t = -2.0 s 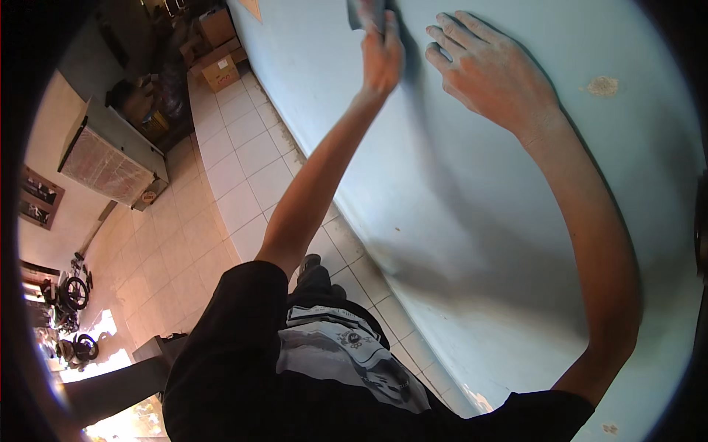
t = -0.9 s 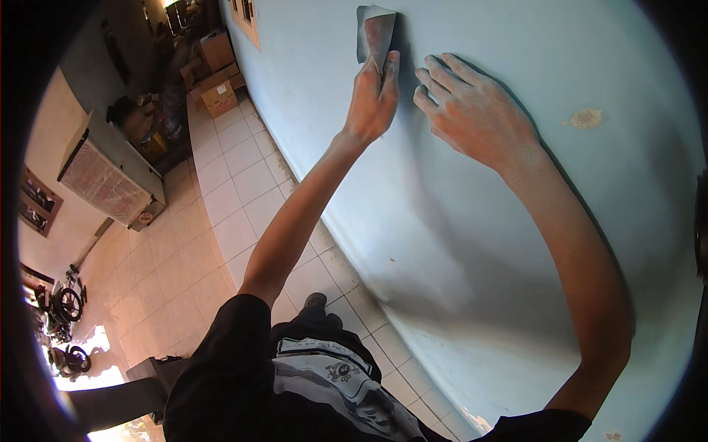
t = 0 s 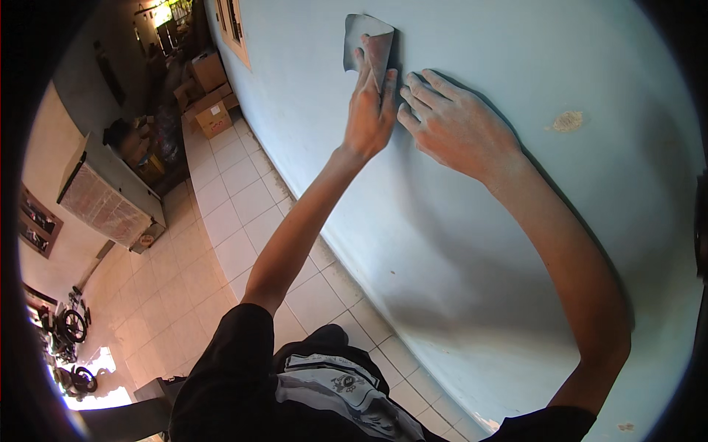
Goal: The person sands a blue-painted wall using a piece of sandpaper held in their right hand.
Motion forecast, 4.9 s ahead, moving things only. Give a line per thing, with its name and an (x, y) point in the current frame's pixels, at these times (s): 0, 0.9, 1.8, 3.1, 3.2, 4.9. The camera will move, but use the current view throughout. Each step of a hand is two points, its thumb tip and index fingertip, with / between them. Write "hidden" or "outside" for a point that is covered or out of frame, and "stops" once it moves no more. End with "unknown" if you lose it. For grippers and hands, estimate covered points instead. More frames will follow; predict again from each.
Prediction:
gray sandpaper sheet: (370, 44) (379, 42) (379, 48) (427, 69) (426, 68) (462, 40)
left hand: (391, 78)/(367, 44) (401, 87)/(388, 47) (391, 88)/(386, 50) (379, 3)/outside (379, 4)/outside unknown
right hand: (421, 129)/(414, 105) (421, 129)/(414, 107) (424, 133)/(416, 109) (458, 71)/(422, 31) (452, 75)/(418, 35) (464, 33)/(450, 9)

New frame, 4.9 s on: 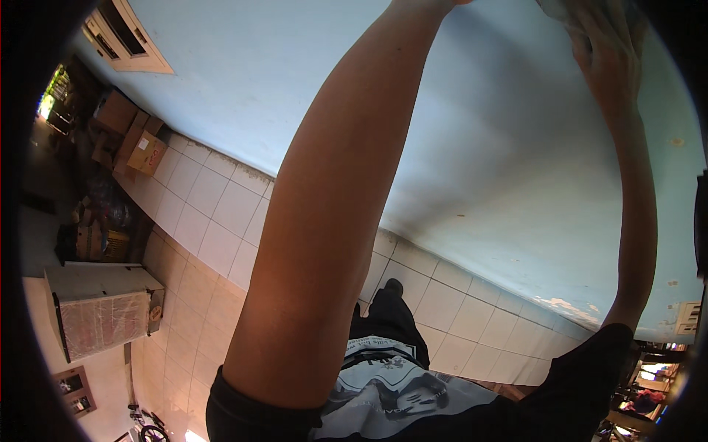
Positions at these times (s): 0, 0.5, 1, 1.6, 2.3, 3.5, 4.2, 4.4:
gray sandpaper sheet: (575, 9) (621, 25) (538, 38) (545, 31) (564, 20) (587, 17) (582, 7) (537, 33)
right hand: (577, 3)/outside (588, 5)/outside (563, 41)/(548, 7) (556, 42)/(548, 9) (571, 34)/(561, 4) (584, 32)/(574, 2) (582, 18)/outside (544, 54)/(520, 20)

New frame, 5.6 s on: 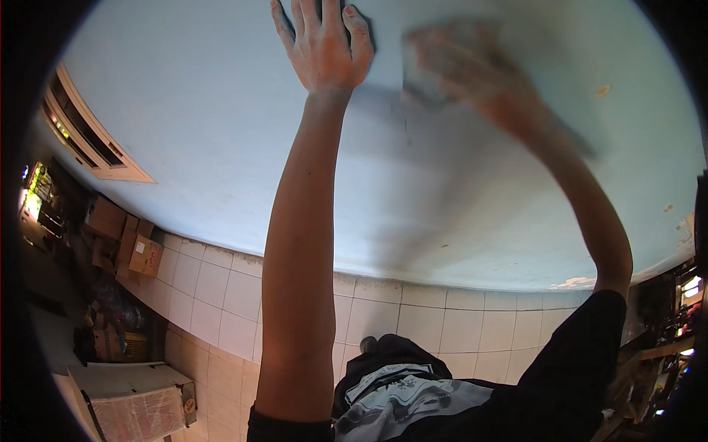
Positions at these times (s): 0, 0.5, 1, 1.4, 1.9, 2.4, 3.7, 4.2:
gray sandpaper sheet: (445, 63) (461, 63) (485, 35) (465, 79) (457, 63) (476, 6) (424, 27) (447, 43)
right hand: (446, 84)/(416, 60) (470, 79)/(441, 51) (485, 74)/(458, 39) (456, 101)/(431, 69) (431, 91)/(418, 57) (466, 37)/(444, 14) (441, 61)/(415, 34) (449, 71)/(438, 47)

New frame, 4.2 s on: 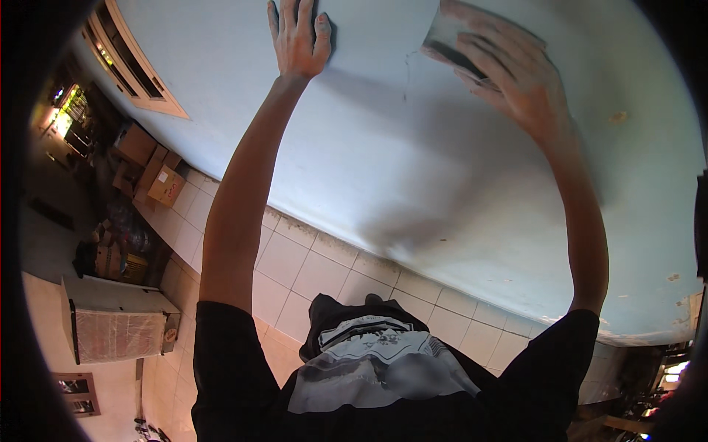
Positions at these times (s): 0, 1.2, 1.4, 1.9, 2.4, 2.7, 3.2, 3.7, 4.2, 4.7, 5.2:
gray sandpaper sheet: (476, 44) (393, 22) (405, 8) (377, 30) (387, 10) outside (364, 5) (360, 17) outside (347, 34) (345, 28)
right hand: (474, 71)/(465, 46) (406, 39)/(373, 21) (406, 25)/(378, 2) (398, 40)/(374, 19) (393, 31)/(362, 8) (389, 14)/outside (378, 14)/outside (384, 23)/(350, 3) (371, 12)/outside (375, 36)/(345, 20) (371, 41)/(339, 26)

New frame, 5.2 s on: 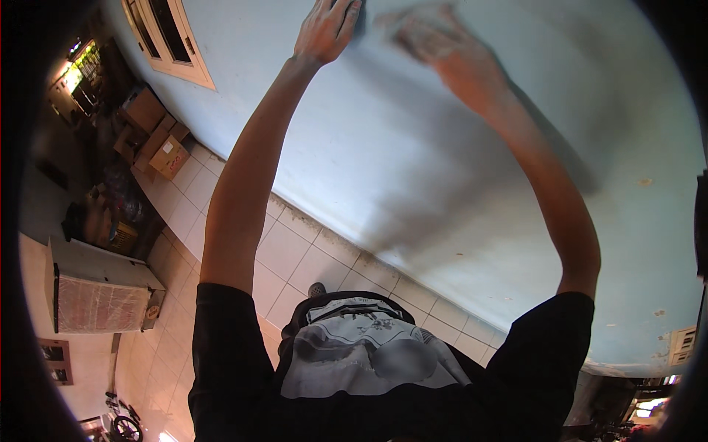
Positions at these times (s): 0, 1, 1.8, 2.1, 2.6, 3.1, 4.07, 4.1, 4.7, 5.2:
gray sandpaper sheet: (414, 31) (389, 28) (354, 2) outside (375, 7) outside outside outside outside (524, 23)
left hand: (353, 2)/outside (358, 41)/(365, 8) (371, 25)/outside (373, 12)/outside (415, 20)/outside outside outside (515, 5)/outside outside (521, 38)/(534, 14)
right hand: (436, 50)/(409, 27) (408, 51)/(386, 39) (420, 16)/outside (439, 17)/outside (489, 26)/outside (561, 22)/outside (575, 81)/(591, 31) (572, 81)/(587, 30) (568, 75)/(581, 22) (569, 71)/(581, 20)

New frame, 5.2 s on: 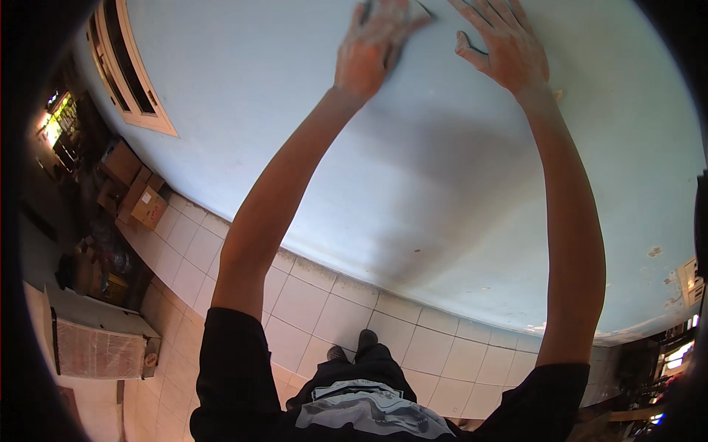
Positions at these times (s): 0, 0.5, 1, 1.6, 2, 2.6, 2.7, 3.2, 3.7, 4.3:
gray sandpaper sheet: (396, 15) (378, 30) (383, 28) (367, 9) outside (373, 8) (395, 27) (400, 31) (398, 34) (358, 15)
left hand: (395, 29)/(404, 4) (381, 49)/(402, 23) (391, 40)/(405, 15) outside outside (402, 10)/outside (403, 35)/(404, 3) (409, 46)/(417, 18) (399, 55)/(418, 33) (384, 25)/outside

